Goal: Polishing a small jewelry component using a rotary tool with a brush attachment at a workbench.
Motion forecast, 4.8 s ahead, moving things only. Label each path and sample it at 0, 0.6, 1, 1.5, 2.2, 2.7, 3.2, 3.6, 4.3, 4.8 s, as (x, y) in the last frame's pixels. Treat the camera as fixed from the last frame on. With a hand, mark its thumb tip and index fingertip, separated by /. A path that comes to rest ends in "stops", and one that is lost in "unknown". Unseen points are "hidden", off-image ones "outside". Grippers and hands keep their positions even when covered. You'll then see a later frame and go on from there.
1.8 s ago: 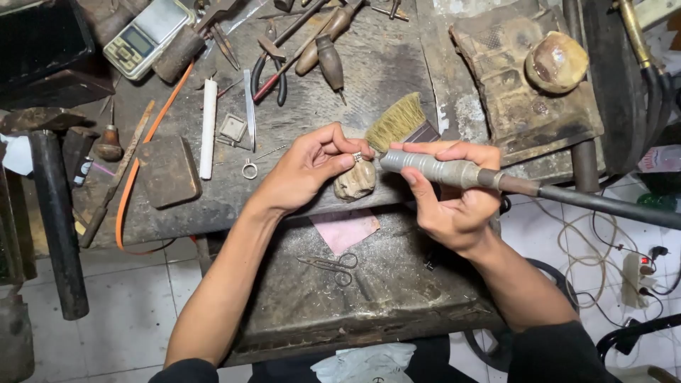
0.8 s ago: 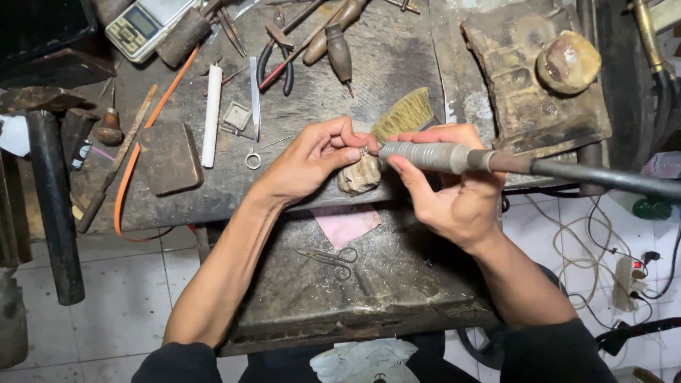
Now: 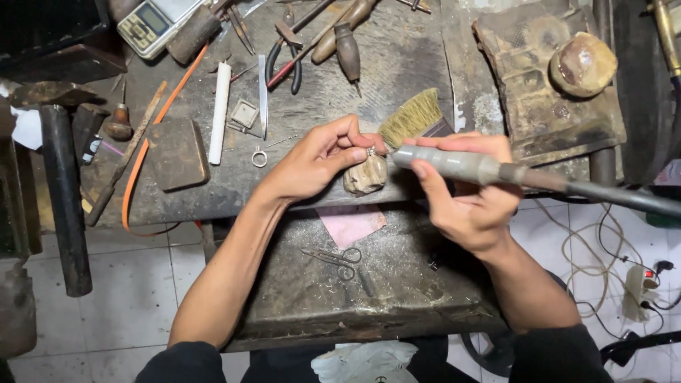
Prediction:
grey rotary tool handpiece: (452, 165) (476, 151) (475, 147) (472, 154) (464, 177) (464, 192) (468, 189) (473, 183) (469, 163) (467, 162)
silver ring with setting: (370, 151) (370, 150) (343, 144) (343, 145) (343, 145) (343, 145) (343, 145) (343, 145) (369, 151) (373, 152)
white wax candle: (219, 113) (219, 113) (219, 113) (219, 97) (271, 122) (349, 184) (347, 187) (195, 98) (205, 121) (205, 121)
left hand: (368, 154)/(367, 149) (367, 153)/(366, 148) (348, 150)/(348, 129) (239, 131)/(228, 109) (259, 138)/(265, 121) (344, 180)/(358, 166) (342, 182)/(356, 168) (249, 133)/(248, 107) (364, 151)/(376, 138) (369, 155)/(373, 145)
right hand: (411, 158)/(440, 151) (440, 138)/(468, 133) (441, 135)/(471, 127) (443, 142)/(470, 134) (431, 170)/(461, 158) (434, 192)/(464, 176) (439, 190)/(468, 173) (444, 176)/(473, 163) (444, 152)/(475, 146) (437, 150)/(471, 147)

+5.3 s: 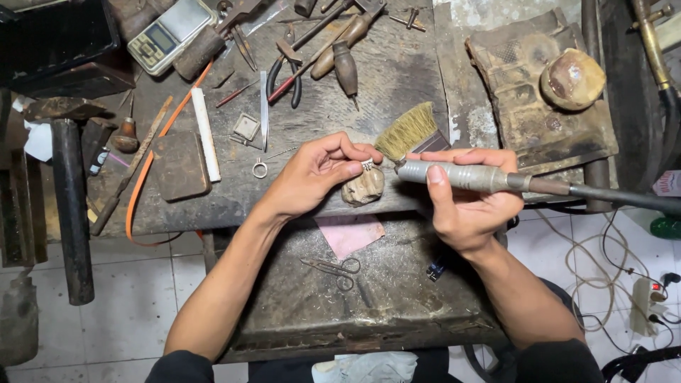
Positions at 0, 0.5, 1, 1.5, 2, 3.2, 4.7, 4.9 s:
grey rotary tool handpiece: (454, 176) (454, 176) (448, 181) (434, 185) (432, 188) (447, 185) (432, 192) (430, 192)
right hand: (425, 163)/(458, 160) (428, 164)/(458, 161) (417, 171)/(453, 169) (393, 181)/(428, 170) (390, 183)/(423, 172) (414, 180)/(445, 171) (389, 189)/(419, 177) (388, 190)/(417, 177)

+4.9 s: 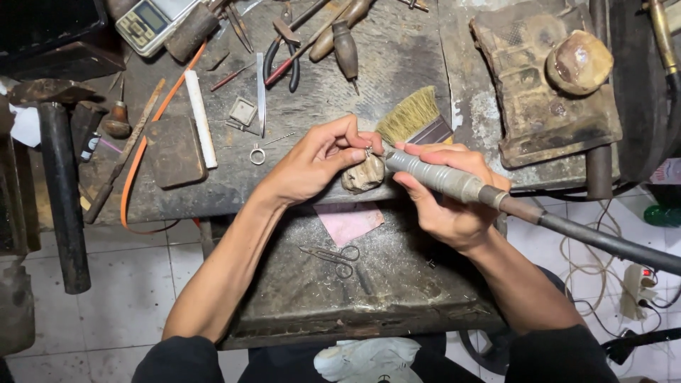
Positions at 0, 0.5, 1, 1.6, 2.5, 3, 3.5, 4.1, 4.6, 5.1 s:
grey rotary tool handpiece: (435, 177) (446, 178) (439, 179) (440, 179) (431, 180) (455, 179) (477, 129) (474, 127) (471, 128) (471, 140)
silver ring with setting: (368, 151) (369, 151) (368, 150) (368, 149) (367, 150) (367, 149) (362, 142) (351, 140) (354, 142) (362, 141)
left hand: (366, 155)/(362, 152) (364, 153)/(364, 148) (363, 152)/(363, 146) (364, 151)/(363, 146) (366, 154)/(365, 150) (364, 152)/(366, 147) (357, 145)/(366, 130) (345, 128)/(356, 121) (347, 128)/(360, 127) (360, 141)/(365, 116)
right hand: (392, 175)/(422, 161) (404, 172)/(439, 163) (400, 174)/(436, 166) (400, 173)/(435, 167) (387, 177)/(419, 164) (412, 169)/(449, 162) (462, 119)/(487, 114) (461, 117)/(489, 112) (458, 118)/(488, 113) (461, 132)/(501, 122)

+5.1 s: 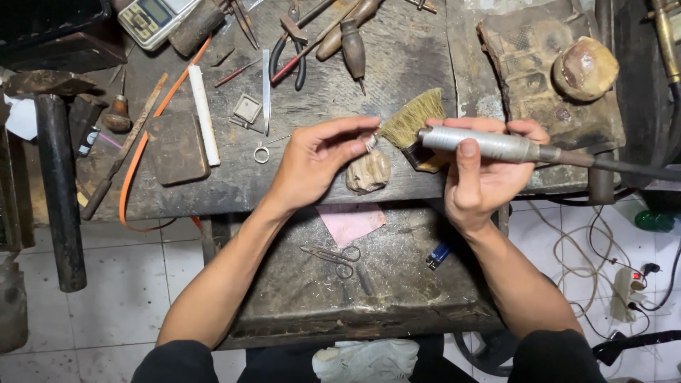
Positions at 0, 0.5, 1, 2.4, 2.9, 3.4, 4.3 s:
grey rotary tool handpiece: (481, 145) (467, 166) (460, 167) (491, 145) (490, 151) (493, 154) (478, 181)
silver ring with setting: (370, 143) (376, 151) (377, 149) (376, 151) (356, 147) (336, 152) (336, 152)
white wax candle: (203, 115) (203, 115) (203, 115) (203, 115) (203, 115) (203, 115) (281, 147)
left hand: (368, 142)/(374, 117) (370, 154)/(374, 145) (372, 153)/(375, 147) (370, 154)/(373, 150) (364, 155)/(353, 133) (340, 206)/(338, 199) (277, 130)/(281, 105)
right hand: (471, 136)/(511, 127) (436, 159)/(494, 158) (426, 162)/(483, 159) (475, 143)/(513, 137) (474, 147)/(511, 144) (474, 149)/(517, 150) (458, 184)/(503, 176)

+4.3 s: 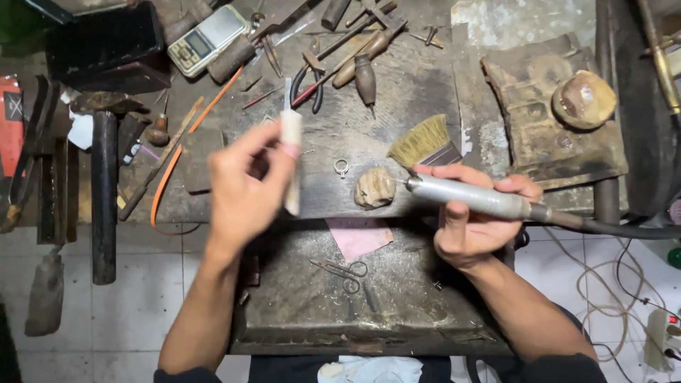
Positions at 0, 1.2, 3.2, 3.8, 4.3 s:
grey rotary tool handpiece: (468, 198) (463, 198) (473, 179) (474, 173) (470, 172)
silver ring with setting: (342, 167) (342, 167) (342, 167) (350, 165) (379, 168)
white wax candle: (292, 162) (328, 206) (252, 144) stops
left hand: (289, 147)/(294, 125) (334, 190)/(337, 166) unknown
right hand: (449, 200)/(492, 195) (446, 198)/(441, 186) (456, 177)/(496, 170) (461, 170)/(498, 163) (452, 169)/(490, 159)

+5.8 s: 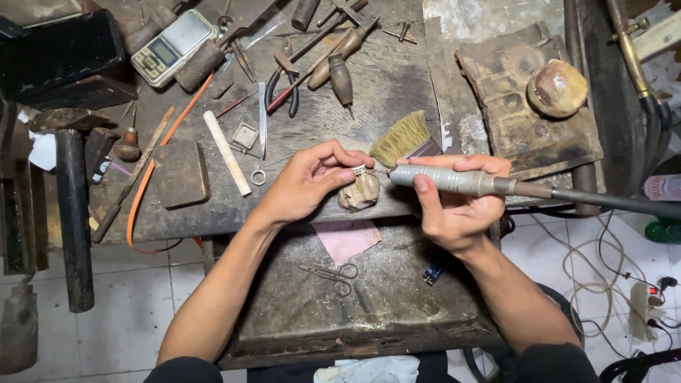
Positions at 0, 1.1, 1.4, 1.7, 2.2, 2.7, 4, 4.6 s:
grey rotary tool handpiece: (443, 180) (437, 181) (437, 180) (436, 182) (434, 176) stops
right hand: (410, 174)/(459, 170) (398, 177)/(446, 170) (398, 176)/(445, 170) (398, 177)/(445, 169) (400, 173)/(435, 163) (394, 172)/(423, 163) (391, 170)/(414, 161) (389, 173)/(414, 161)

